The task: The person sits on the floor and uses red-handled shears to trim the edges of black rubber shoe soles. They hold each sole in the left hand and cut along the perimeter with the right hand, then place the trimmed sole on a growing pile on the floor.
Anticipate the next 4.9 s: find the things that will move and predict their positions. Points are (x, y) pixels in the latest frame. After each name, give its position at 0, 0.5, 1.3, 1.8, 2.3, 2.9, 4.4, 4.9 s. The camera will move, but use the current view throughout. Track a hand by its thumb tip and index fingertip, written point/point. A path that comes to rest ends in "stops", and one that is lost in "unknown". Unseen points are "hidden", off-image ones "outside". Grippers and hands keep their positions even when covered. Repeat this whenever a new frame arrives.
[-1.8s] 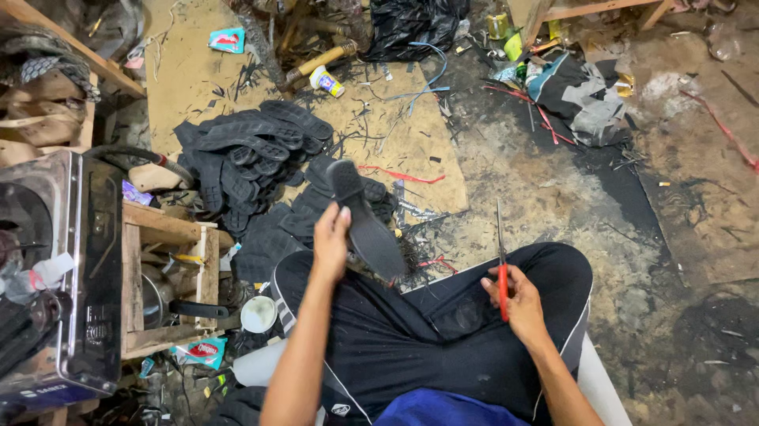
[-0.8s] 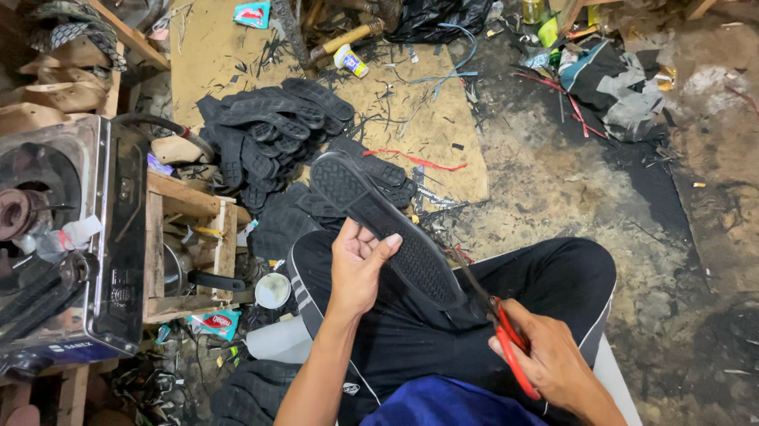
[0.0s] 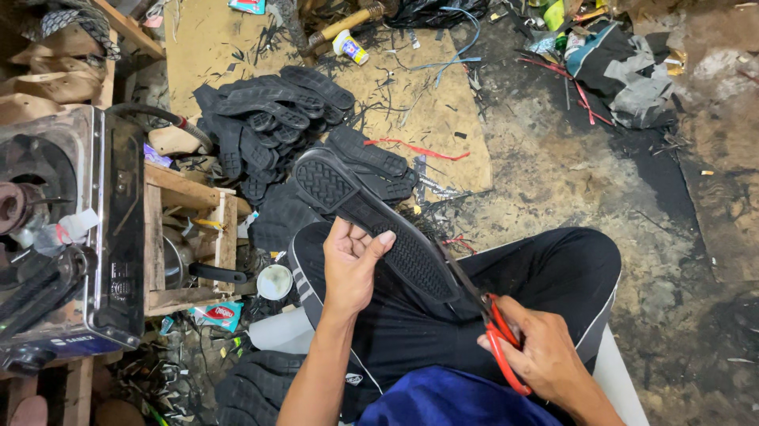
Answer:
red-handled shears: (490, 317) (497, 312) (478, 314) (469, 297) (469, 305) (481, 286) (466, 289) (482, 297)
black rubber shoe sole: (379, 230) (381, 232) (404, 269) (421, 288) (424, 289) (426, 284) (419, 271) (412, 266)
left hand: (389, 235)/(377, 205) (391, 239)/(380, 209) (398, 254)/(388, 215) (417, 275)/(412, 236) (409, 268)/(402, 233) (405, 266)/(400, 239) (398, 260)/(404, 240) (389, 259)/(399, 228)
right hand: (479, 341)/(496, 319) (485, 334)/(498, 321) (473, 336)/(491, 320) (468, 322)/(475, 284) (462, 324)/(478, 316) (472, 301)/(467, 299) (464, 322)/(485, 279) (481, 333)/(502, 294)

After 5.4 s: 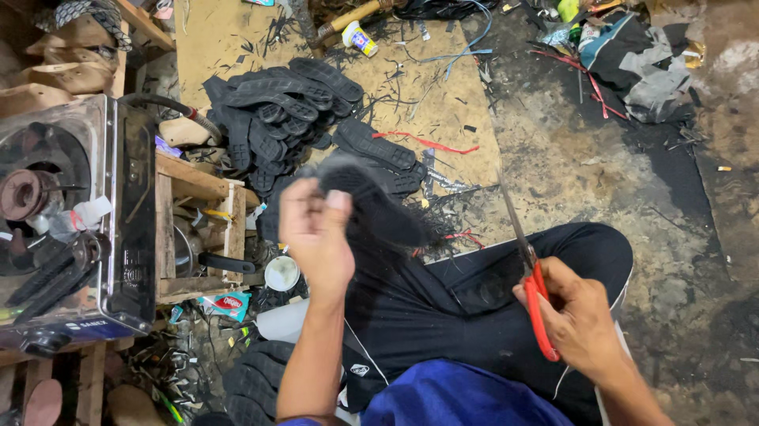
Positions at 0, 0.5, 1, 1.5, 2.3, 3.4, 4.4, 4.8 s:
red-handled shears: (531, 272) (499, 287) (461, 272) (467, 288) (470, 291) (466, 284) (460, 286) (459, 288)
black rubber shoe sole: (370, 204) (385, 215) (370, 225) (344, 197) (375, 210) (395, 246) (405, 261) (405, 266)
left hand: (350, 197)/(328, 174) (411, 244)/(391, 206) (410, 252)/(378, 208) (401, 251)/(374, 199) (428, 277)/(404, 212) (415, 268)/(398, 228) (403, 258)/(382, 223) (400, 259)/(381, 223)
right hand: (517, 286)/(530, 286) (481, 312)/(503, 292) (443, 309)/(479, 259) (452, 327)/(479, 276) (467, 308)/(485, 291) (469, 310)/(477, 272) (457, 315)/(479, 283) (452, 316)/(475, 285)

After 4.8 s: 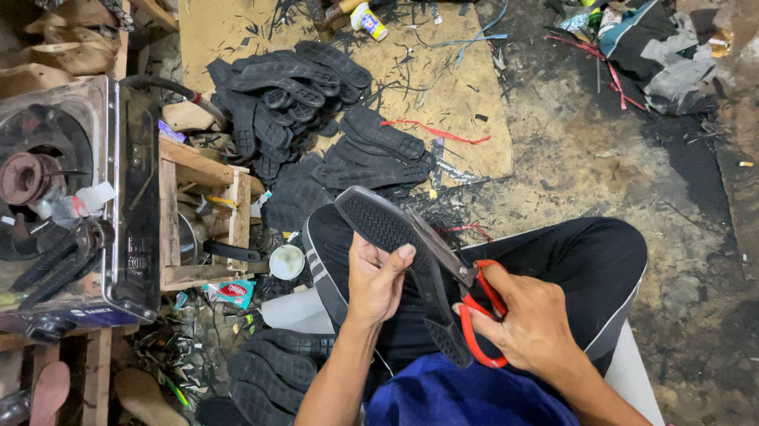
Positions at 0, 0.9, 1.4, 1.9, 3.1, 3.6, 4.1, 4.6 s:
red-handled shears: (467, 282) (482, 287) (467, 280) (477, 281) (496, 288) (543, 253) (475, 282) (461, 268)
black rubber shoe sole: (413, 258) (397, 245) (415, 262) (415, 270) (406, 275) (353, 183) (391, 222) (385, 224)
left hand: (408, 251)/(389, 214) (393, 242)/(392, 216) (411, 254)/(406, 221) (410, 258)/(404, 225) (409, 273)/(414, 246) (319, 191)/(293, 189) (412, 236)/(391, 206) (417, 246)/(391, 214)
right hand: (459, 309)/(483, 279) (471, 306)/(499, 301) (450, 323)/(479, 271) (460, 321)/(487, 270) (496, 330)/(517, 277) (524, 276)/(533, 268) (460, 318)/(484, 266) (438, 308)/(475, 256)

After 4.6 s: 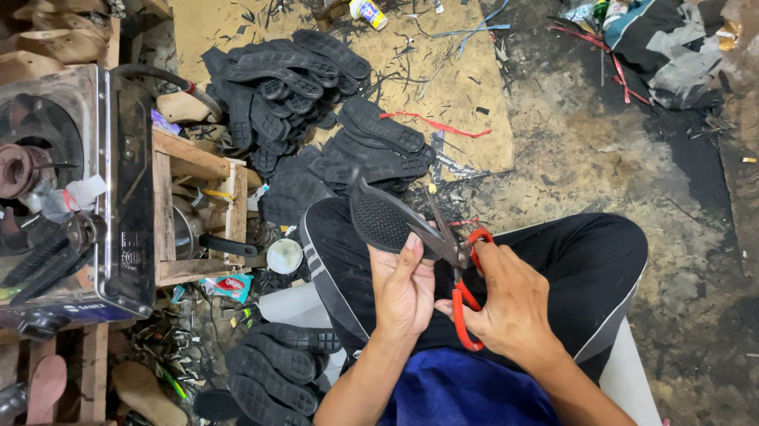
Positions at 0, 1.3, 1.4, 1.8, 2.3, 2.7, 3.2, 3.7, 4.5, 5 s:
red-handled shears: (460, 264) (470, 280) (470, 278) (476, 276) (455, 279) (519, 251) (525, 259) (490, 297) (501, 285) (487, 281)
black rubber shoe sole: (384, 219) (372, 205) (370, 207) (371, 214) (395, 218) (427, 235) (431, 230) (422, 244) (439, 253) (433, 292)
left hand: (416, 242)/(390, 209) (406, 236)/(376, 194) (405, 237)/(376, 195) (387, 221)/(382, 202) (402, 225)/(400, 210) (454, 258)/(431, 220) (412, 223)/(392, 194) (420, 231)/(406, 197) (434, 248)/(421, 208) (412, 242)/(408, 220)
right hand: (437, 304)/(474, 252) (453, 313)/(476, 267) (453, 311)/(478, 273) (456, 297)/(481, 278) (438, 304)/(461, 274) (476, 275)/(491, 259) (485, 282)/(500, 270) (482, 316)/(496, 295) (483, 321)/(484, 294) (478, 308)/(501, 279)

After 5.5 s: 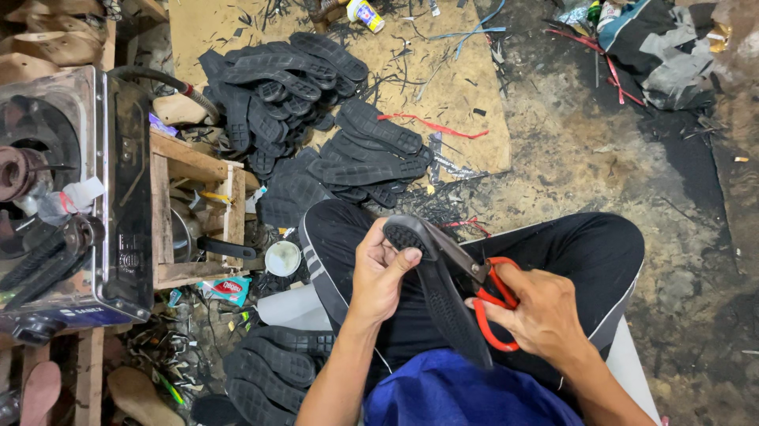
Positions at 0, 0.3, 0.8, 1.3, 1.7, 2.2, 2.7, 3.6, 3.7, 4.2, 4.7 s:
red-handled shears: (480, 278) (505, 255) (499, 254) (508, 245) (506, 228) (543, 259) (532, 266) (501, 305) (500, 309) (493, 306) (491, 303)
black rubber shoe sole: (438, 286) (447, 256) (422, 238) (382, 224) (253, 387) stops
black rubber shoe sole: (366, 169) (366, 169) (366, 169) (366, 169) (366, 169) (365, 168) (411, 164) (399, 217) (388, 214) (390, 213) (393, 218)
left hand: (418, 250)/(413, 227) (443, 274)/(450, 264) (397, 232)/(407, 208) (386, 238)/(376, 211) (257, 383)/(215, 383) (408, 159)/(407, 134) (402, 145)/(407, 130) (405, 232)/(381, 184) (398, 232)/(373, 184) (403, 234)/(380, 188) (404, 242)/(389, 196)
right hand: (475, 304)/(501, 280) (490, 281)/(482, 273) (467, 288)/(472, 266) (481, 268)/(482, 256) (483, 254)/(484, 243) (516, 278)/(519, 268) (505, 284)/(505, 274) (491, 328)/(504, 301) (492, 335)/(503, 296) (482, 333)/(497, 293) (481, 331)/(499, 299)

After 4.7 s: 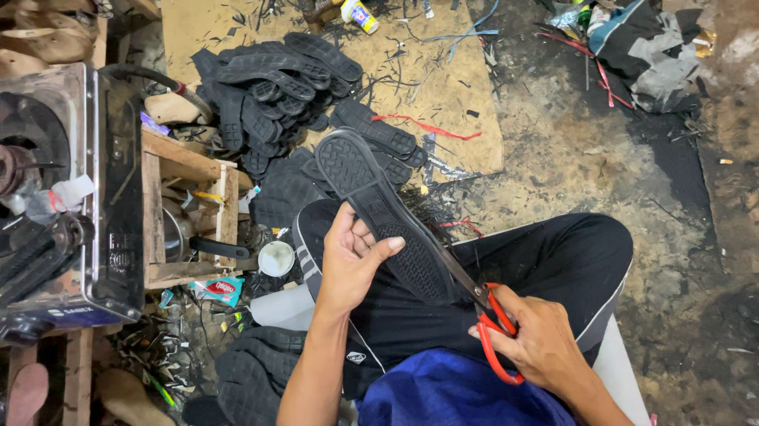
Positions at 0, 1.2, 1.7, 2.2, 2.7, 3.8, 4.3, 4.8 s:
red-handled shears: (484, 303) (483, 308) (483, 303) (494, 284) (485, 287) (471, 271) (480, 279) (480, 279)
black rubber shoe sole: (387, 218) (416, 262) (422, 283) (438, 279) (422, 294) (424, 262) (416, 249) (419, 250)
left hand: (397, 242)/(382, 196) (414, 250)/(400, 203) (424, 263)/(412, 217) (433, 264)/(418, 217) (393, 233)/(391, 205) (416, 255)/(416, 223) (398, 248)/(407, 214) (405, 250)/(415, 220)
right hand: (473, 331)/(491, 298) (474, 328)/(501, 325) (471, 320)/(492, 312) (492, 318)/(486, 308) (474, 307)/(490, 287) (460, 305)/(487, 264) (475, 318)/(501, 279) (474, 318)/(499, 273)

